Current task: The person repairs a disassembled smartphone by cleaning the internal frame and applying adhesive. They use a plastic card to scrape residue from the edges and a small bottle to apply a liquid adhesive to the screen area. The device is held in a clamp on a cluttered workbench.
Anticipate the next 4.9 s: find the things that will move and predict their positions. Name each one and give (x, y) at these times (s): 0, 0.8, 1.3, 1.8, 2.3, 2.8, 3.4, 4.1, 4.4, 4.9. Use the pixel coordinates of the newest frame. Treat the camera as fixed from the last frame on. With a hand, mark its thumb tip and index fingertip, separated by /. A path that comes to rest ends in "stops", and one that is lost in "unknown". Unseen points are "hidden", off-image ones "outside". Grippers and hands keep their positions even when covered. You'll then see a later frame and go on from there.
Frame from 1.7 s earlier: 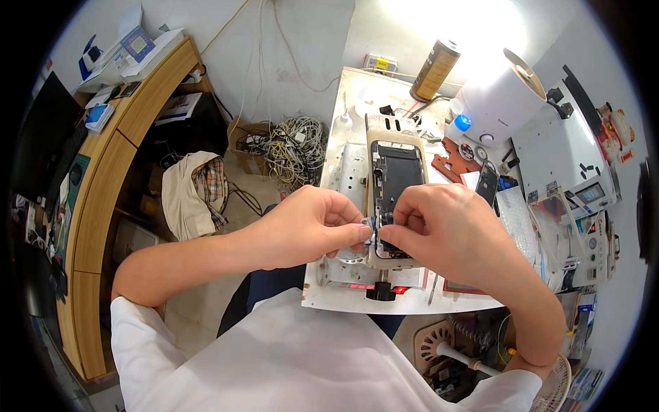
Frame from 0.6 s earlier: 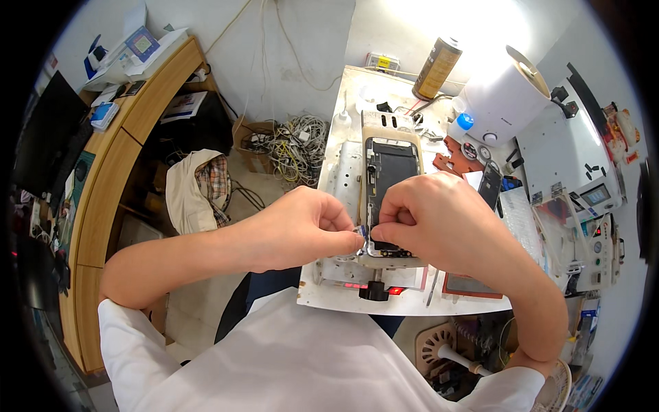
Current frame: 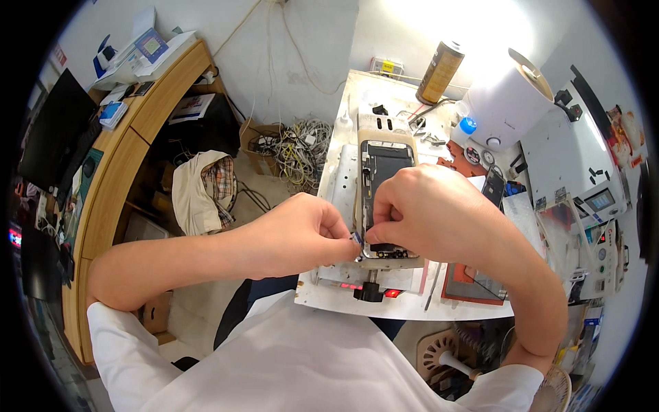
beige rotating clamp with phone screen: (388, 190) (389, 198) (387, 196) (370, 196) (371, 192) (372, 193) (391, 199) stops
left hand: (357, 253)/(336, 257) (341, 206)/(333, 215) (345, 155)/(344, 162) (346, 168)/(342, 170) (347, 166)/(332, 173) (335, 181)/(321, 183) (333, 181)/(325, 179) (311, 279)/(314, 268) (328, 253)/(334, 251) (329, 158)/(334, 164)
right hand: (382, 238)/(395, 228) (433, 123)/(428, 131) (483, 181)/(479, 184) (383, 189)/(390, 193) (360, 167)/(364, 165) (350, 176)/(353, 174) (481, 181)/(475, 180) (502, 193)/(495, 187) (479, 166)/(471, 162) (363, 156)/(371, 160)

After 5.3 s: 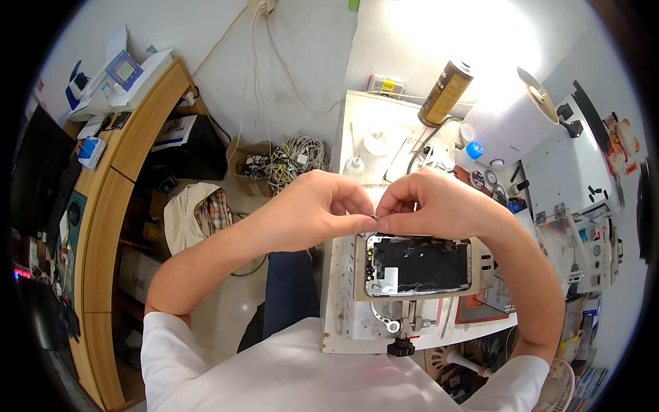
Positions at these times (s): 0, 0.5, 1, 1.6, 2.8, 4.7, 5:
left hand: (371, 227)/(365, 222) (366, 236)/(349, 233) (363, 240)/(342, 239) (361, 241)/(342, 240) (363, 239)/(344, 240) (366, 239)/(351, 238) (365, 240)/(346, 241)

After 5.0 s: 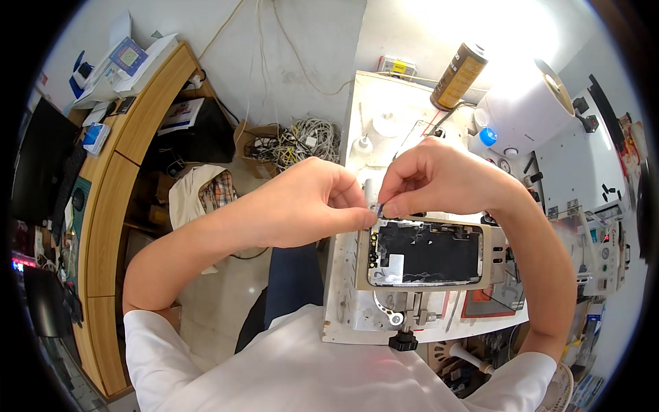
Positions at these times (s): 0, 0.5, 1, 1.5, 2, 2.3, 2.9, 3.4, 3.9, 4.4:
beige rotating clamp with phone screen: (426, 253) (426, 253) (426, 253) (426, 253) (426, 253) (430, 246) (429, 252) (424, 248) (383, 232) (381, 234)
left hand: (370, 224)/(350, 225) (371, 225)/(350, 226) (382, 210)/(365, 210) (348, 182)/(322, 196) (295, 227)/(298, 222) (275, 245)/(275, 233) (343, 323)/(356, 317) (341, 319)/(360, 317) (288, 207)/(298, 172) (382, 96)/(390, 118)
right hand: (389, 213)/(390, 208) (387, 213)/(386, 208) (405, 211)/(404, 207) (457, 169)/(452, 163) (522, 262)/(516, 249) (510, 235)/(496, 225) (508, 242)/(491, 237) (503, 227)/(486, 223) (409, 119)/(403, 134) (529, 298)/(525, 297)

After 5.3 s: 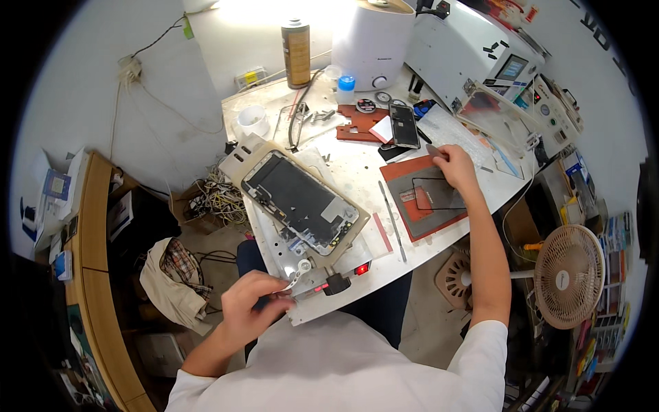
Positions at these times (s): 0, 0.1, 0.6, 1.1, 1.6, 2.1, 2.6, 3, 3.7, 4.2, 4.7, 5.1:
silver and black pry card: (440, 154) (446, 151) (386, 301) (367, 303) (369, 296) (369, 291) stops
left hand: (292, 308)/(283, 288) (284, 296)/(278, 283) (269, 252)/(263, 243) (295, 265)/(302, 248) (300, 259)/(310, 246) (302, 256)/(313, 247) (301, 258)/(313, 247) (299, 259)/(313, 248) (292, 259)/(308, 247) stops
right hand: (437, 158)/(440, 150) (445, 158)/(447, 154) (378, 298)/(372, 288) (357, 285)/(349, 301) (341, 277)/(340, 299) (340, 271)/(338, 294) (343, 265)/(336, 287) stops

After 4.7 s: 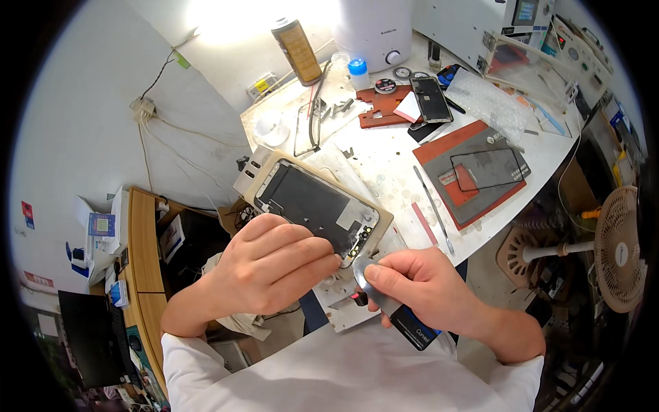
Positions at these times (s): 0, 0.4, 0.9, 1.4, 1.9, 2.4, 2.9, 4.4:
silver and black pry card: (395, 306) (397, 303) (406, 301) (417, 292) (431, 298) (408, 298) stops
small white dropper bottle: hidden hidden hidden hidden (283, 164) (258, 190) (228, 191) (326, 261)
left hand: (320, 270)/(334, 257) (314, 270)/(330, 258) (293, 247)/(303, 235) (248, 160)/(240, 131) (261, 171)/(261, 147) (272, 184)/(261, 158) (237, 198)/(215, 174) (298, 265)/(322, 236)
right hand: (368, 270)/(365, 295) (370, 270)/(368, 294) (377, 267)/(375, 289) (386, 262)/(385, 283) (407, 263)/(404, 283) (384, 267)/(381, 290) (379, 266)/(377, 290) (381, 263)/(377, 279)

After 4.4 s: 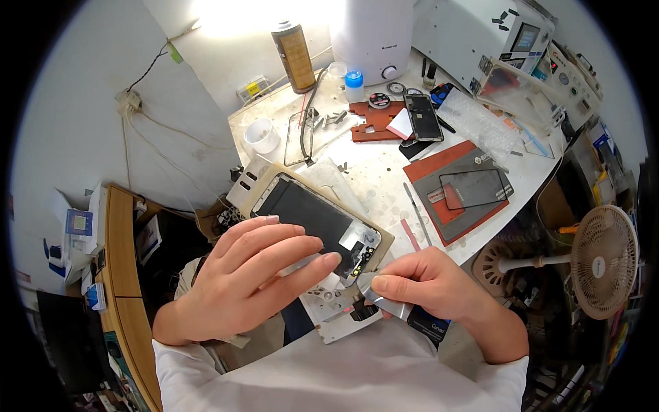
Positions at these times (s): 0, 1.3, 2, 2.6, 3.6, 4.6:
silver and black pry card: (406, 310) (491, 203) (470, 247) (413, 312) (388, 316) (379, 317)
small white dropper bottle: (326, 280) (397, 139) (398, 163) stops
left hand: (298, 283)/(326, 257) (393, 153)/(400, 100) (360, 268)/(357, 247) (326, 286)/(330, 274) (319, 285)/(326, 275) (327, 290)/(341, 277)
right hand: (377, 280)/(371, 294) (488, 182)/(485, 173) (465, 216)/(457, 215) (402, 296)/(389, 294) (366, 290)/(364, 312) (364, 285)/(353, 304)

